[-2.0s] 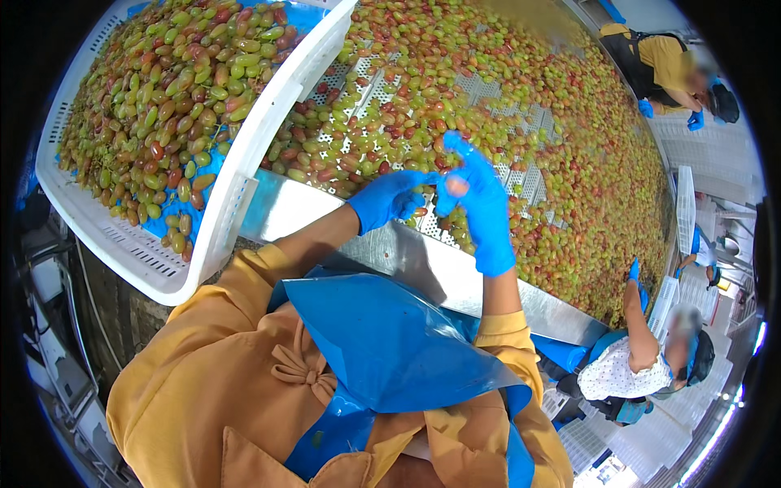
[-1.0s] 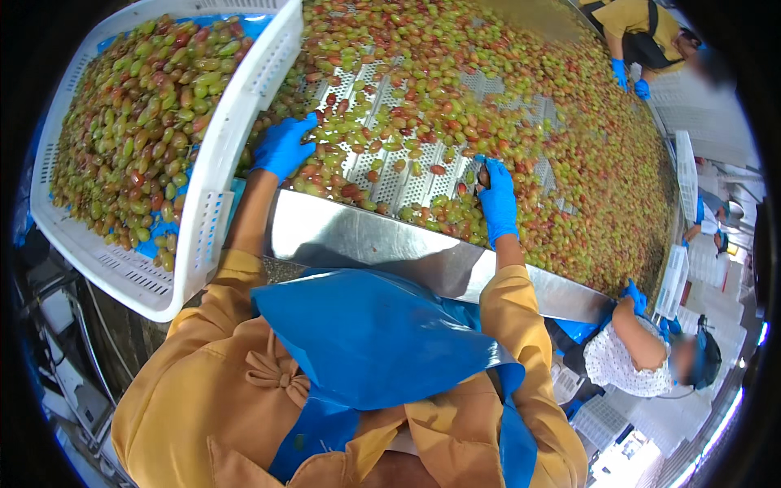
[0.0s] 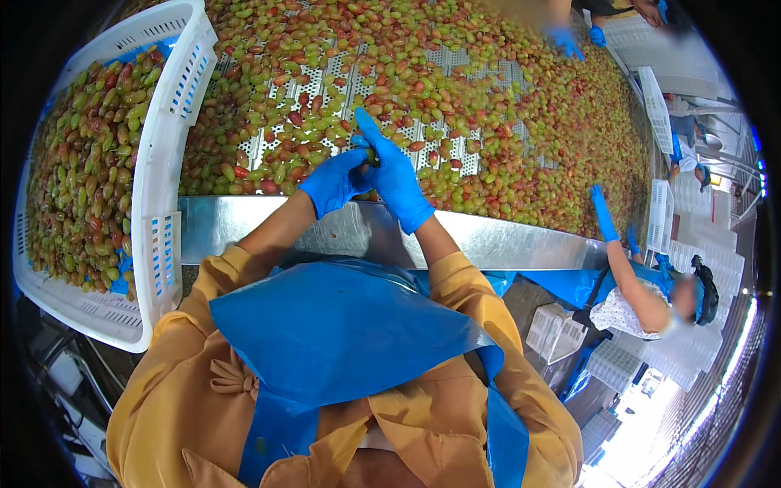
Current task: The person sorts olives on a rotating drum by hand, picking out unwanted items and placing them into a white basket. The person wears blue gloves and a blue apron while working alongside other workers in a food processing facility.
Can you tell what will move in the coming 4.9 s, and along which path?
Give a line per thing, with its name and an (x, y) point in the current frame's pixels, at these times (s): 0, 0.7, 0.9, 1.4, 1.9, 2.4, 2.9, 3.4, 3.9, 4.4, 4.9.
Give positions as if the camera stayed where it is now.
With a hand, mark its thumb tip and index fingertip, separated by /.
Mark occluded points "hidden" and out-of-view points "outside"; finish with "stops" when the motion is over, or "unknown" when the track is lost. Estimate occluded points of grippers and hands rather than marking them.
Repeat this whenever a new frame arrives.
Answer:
small handful of olives: (365, 167) (329, 170) (325, 161) (294, 152) (276, 150) (254, 151) hidden hidden hidden hidden hidden
left hand: (360, 152)/(371, 156) (335, 147)/(348, 140) (333, 139)/(345, 135) (291, 136)/(315, 119) (277, 133)/(296, 121) (257, 141)/(272, 121) (234, 144)/(243, 126) (220, 170)/(226, 158) (208, 176)/(212, 164) (191, 171)/(193, 161) (180, 173)/(183, 162)
right hand: (362, 169)/(356, 128) (388, 174)/(390, 164) (374, 155)/(370, 129) (431, 178)/(441, 153) (410, 166)/(413, 155) (411, 161)/(408, 146) (472, 155)/(479, 151) (343, 15)/(365, 1) (338, 75)/(335, 69) (294, 83)/(288, 77) (369, 43)/(379, 25)

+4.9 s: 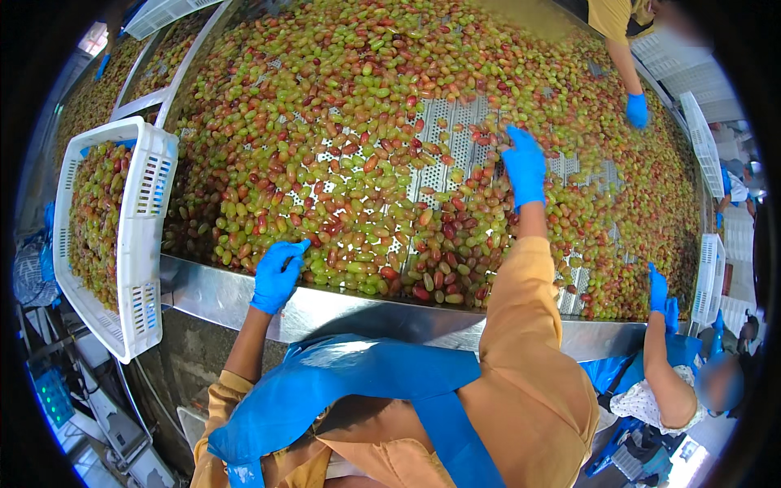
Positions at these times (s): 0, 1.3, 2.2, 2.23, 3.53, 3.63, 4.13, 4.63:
left hand: (299, 258)/(304, 248) (278, 207)/(307, 206) (223, 192)/(217, 169) (224, 191)/(217, 169) (193, 190)/(203, 164) (202, 197)/(205, 168) (205, 224)/(215, 221) (188, 240)/(195, 235)
right hand: (503, 144)/(511, 124) (333, 185)/(323, 166) (391, 143)/(383, 121) (376, 143)/(369, 121) (248, 189)/(251, 178) (236, 193)/(240, 180) (209, 223)/(203, 213) (193, 243)/(187, 229)

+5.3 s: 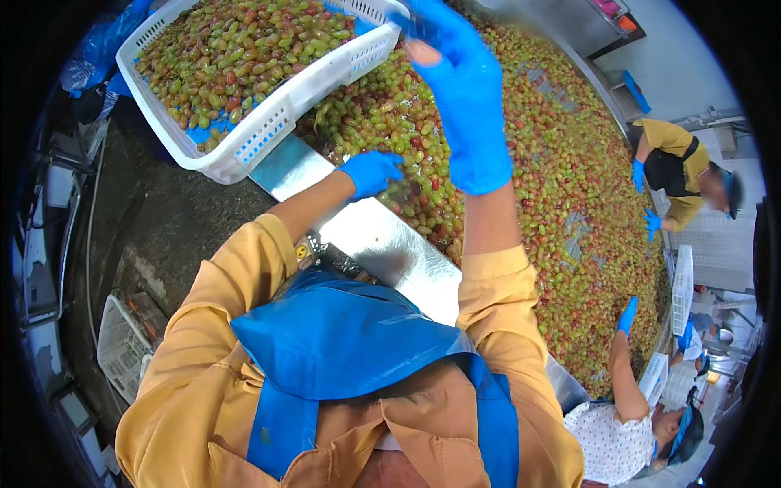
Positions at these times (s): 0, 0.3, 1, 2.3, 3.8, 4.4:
left hand: (384, 180)/(400, 173) (390, 173)/(397, 170) (353, 138)/(365, 145) (264, 79)/(296, 77) (313, 116)/(324, 116) (298, 122)/(308, 120)
right hand: (415, 47)/(411, 2) (420, 175)/(415, 164) (366, 168)/(372, 163) (385, 146)/(383, 124) (401, 113)/(399, 96) (433, 101)/(434, 96)

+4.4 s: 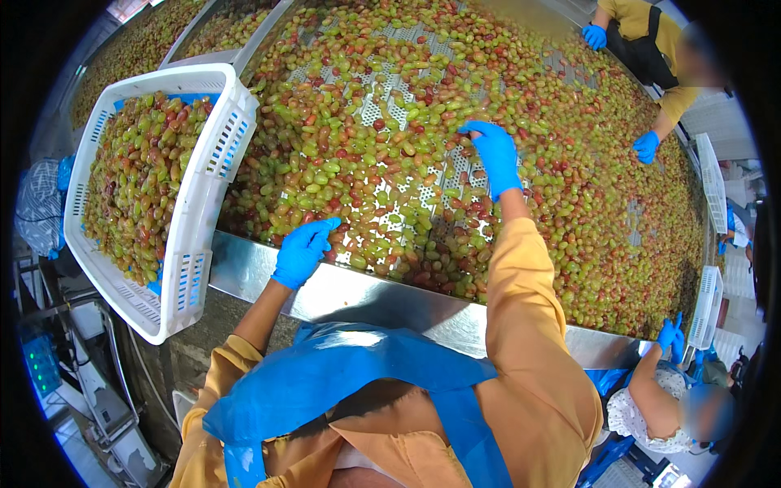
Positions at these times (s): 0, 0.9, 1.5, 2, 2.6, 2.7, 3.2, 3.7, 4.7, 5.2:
handful of green olives: hidden hidden hidden hidden (281, 213) (277, 212) (261, 209) (239, 206) (201, 201) (187, 224)
left hand: (326, 233)/(335, 222) (321, 203)/(344, 201) (302, 203)/(324, 197) (290, 201)/(313, 198) (277, 195)/(301, 192) (273, 192)/(298, 190) (259, 192)/(274, 186) (199, 172)/(220, 158) (199, 191)/(213, 171) (187, 210)/(198, 197)
right hand: (475, 136)/(471, 128) (446, 169)/(440, 159) (505, 125)/(522, 117) (422, 141)/(412, 129) (363, 107)/(358, 101) (327, 137)/(323, 130) (311, 148)/(302, 140) (308, 116)/(303, 109) (217, 149)/(211, 138) (271, 128)/(263, 117)

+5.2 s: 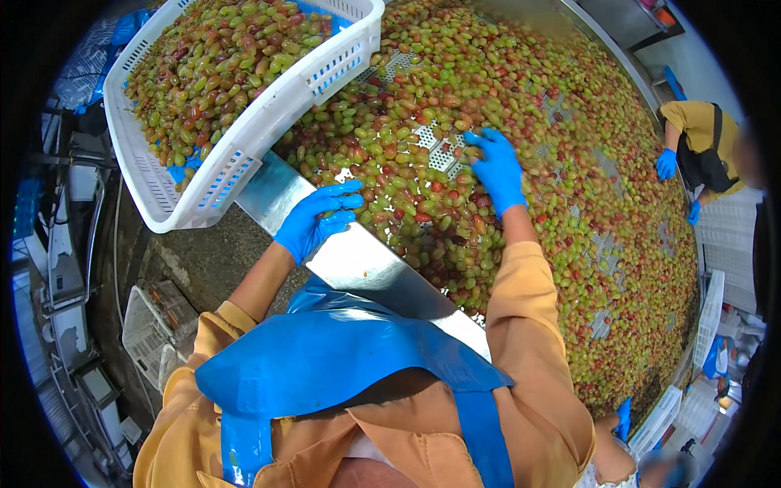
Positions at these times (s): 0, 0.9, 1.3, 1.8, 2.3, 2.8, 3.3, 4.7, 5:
handful of green olives: (327, 216) (344, 196) (345, 185) (236, 4) hidden hidden hidden hidden hidden
handful of green and reddish olives: hidden hidden hidden hidden hidden hidden hidden (287, 127) (265, 117)
left hand: (341, 199)/(356, 186) (362, 184)/(378, 178) (359, 167)/(377, 168) (231, 31)/(295, 6) (328, 142)/(341, 118) (330, 147)/(337, 132) (319, 137)/(327, 128) (291, 104)/(311, 111) (268, 96)/(293, 93)
right hand: (475, 158)/(473, 139) (444, 139)/(453, 132) (434, 143)/(440, 135) (492, 166)/(492, 162) (467, 103)/(480, 96) (423, 151)/(421, 147) (425, 144)/(424, 130) (328, 106)/(333, 96) (341, 86)/(340, 77)

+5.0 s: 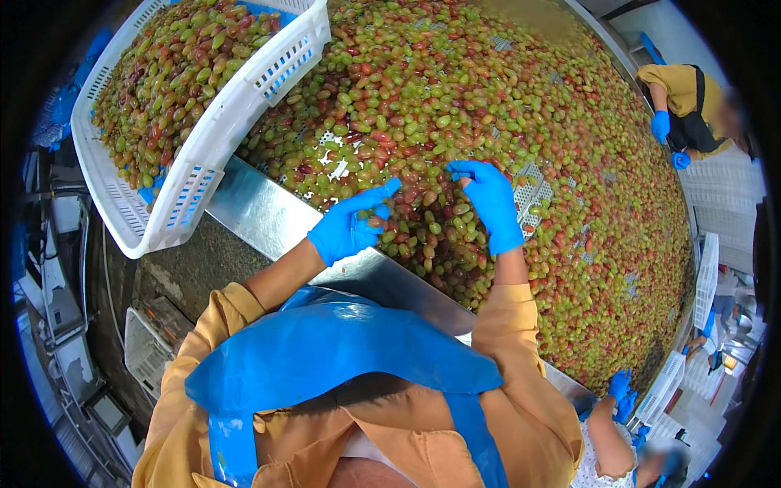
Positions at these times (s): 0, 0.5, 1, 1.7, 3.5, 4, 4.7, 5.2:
handful of green and reddish olives: (372, 220) (335, 235) (308, 193) (318, 192) hidden hidden (242, 128) hidden
left hand: (374, 195)/(397, 183) (352, 225)/(370, 190) (327, 178)/(340, 157) (320, 178)/(343, 162) (268, 151)/(287, 127) (262, 147)/(277, 130) (241, 117)/(270, 105) (173, 50)/(196, 32)
right hand: (457, 181)/(452, 166) (419, 178)/(401, 159) (392, 144)/(392, 129) (327, 200)/(327, 187) (483, 161)/(486, 133) (393, 115)/(393, 104) (238, 130)/(249, 107) (373, 128)/(386, 110)

